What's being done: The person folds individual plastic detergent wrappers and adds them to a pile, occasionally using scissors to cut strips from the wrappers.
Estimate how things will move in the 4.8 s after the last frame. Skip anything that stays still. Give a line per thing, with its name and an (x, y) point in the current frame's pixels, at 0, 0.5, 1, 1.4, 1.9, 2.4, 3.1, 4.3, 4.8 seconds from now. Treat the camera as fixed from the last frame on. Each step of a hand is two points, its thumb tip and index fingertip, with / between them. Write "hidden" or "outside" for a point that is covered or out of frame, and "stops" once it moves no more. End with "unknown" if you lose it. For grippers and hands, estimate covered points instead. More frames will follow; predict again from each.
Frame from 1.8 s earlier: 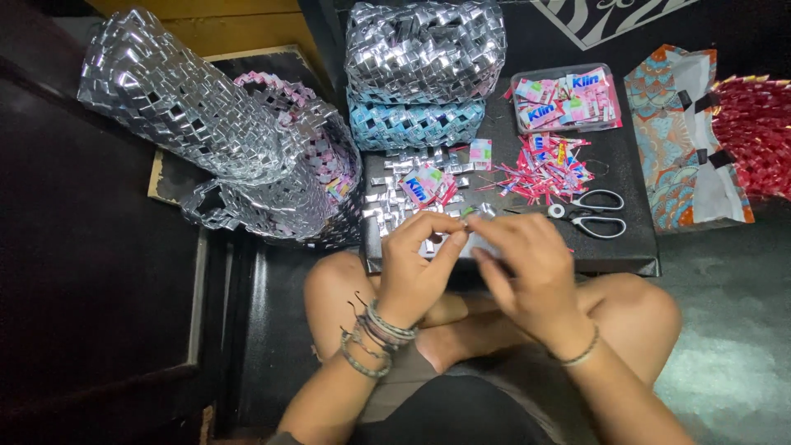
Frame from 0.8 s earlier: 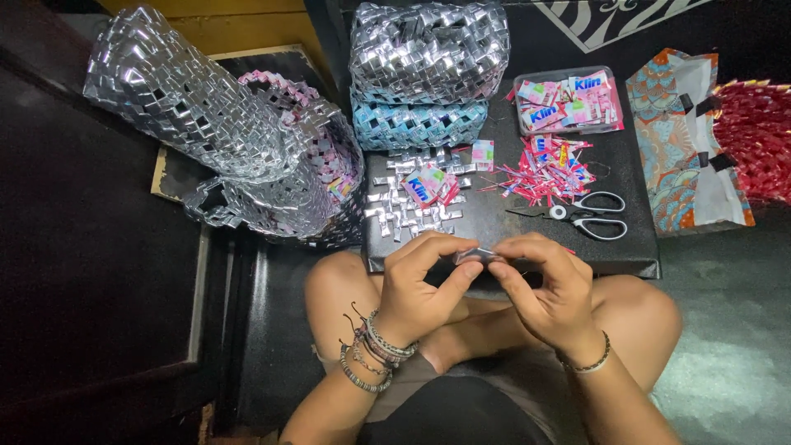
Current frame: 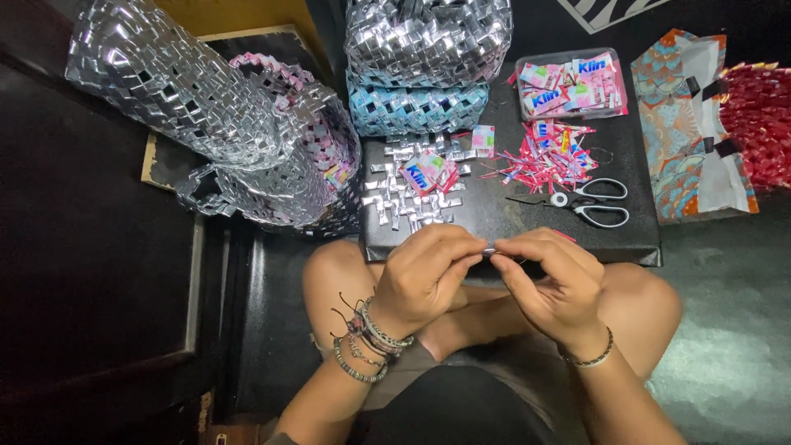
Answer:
silver foil wrapper strip: (489, 250) (488, 249) (486, 242) (490, 245) (482, 237) (485, 241) (487, 245) (509, 249) (504, 242)
left hand: (477, 249)/(484, 243) (478, 247)/(472, 248) (480, 247)/(482, 228) (481, 243)/(485, 241) (466, 239)/(472, 231) (470, 242)/(475, 234) (490, 249)/(492, 247) (485, 258)/(499, 254) (496, 253)/(504, 273)
right hand: (495, 251)/(497, 245) (504, 255)/(506, 258) (509, 254)/(510, 261) (491, 261)/(496, 252) (521, 239)/(509, 221) (501, 251)/(503, 229) (506, 245)/(520, 226) (524, 230)/(525, 238) (496, 245)/(498, 253)

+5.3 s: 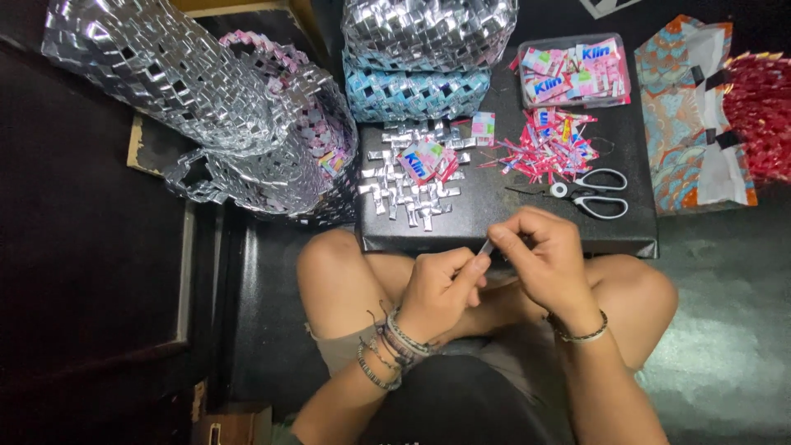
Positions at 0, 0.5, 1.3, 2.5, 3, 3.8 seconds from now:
silver foil wrapper strip: (487, 247) (474, 243) (492, 236) (491, 246) (479, 229) (476, 238)
left hand: (484, 258)/(482, 288) (471, 250)/(475, 282) (486, 240)/(488, 267) (486, 256)/(490, 295) (470, 243)/(482, 274) (474, 254)/(472, 282)
right hand: (489, 231)/(497, 249) (475, 226)/(488, 256) (501, 214)/(503, 250) (496, 221)/(497, 254) (491, 241)/(490, 243) (469, 252)/(478, 246)

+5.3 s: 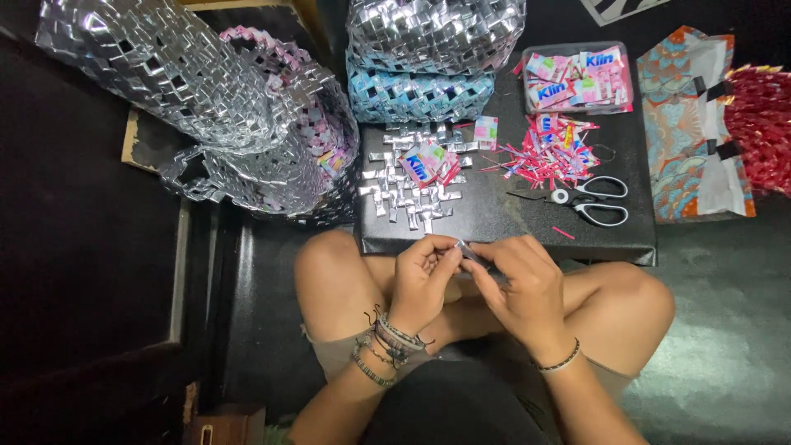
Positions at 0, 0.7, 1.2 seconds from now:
silver foil wrapper strip: (470, 253) (466, 249) (477, 275)
left hand: (458, 252)/(464, 248) (452, 243)/(456, 233) (464, 279)/(473, 270)
right hand: (467, 258)/(472, 250) (465, 263)/(478, 260) (478, 283)/(482, 277)

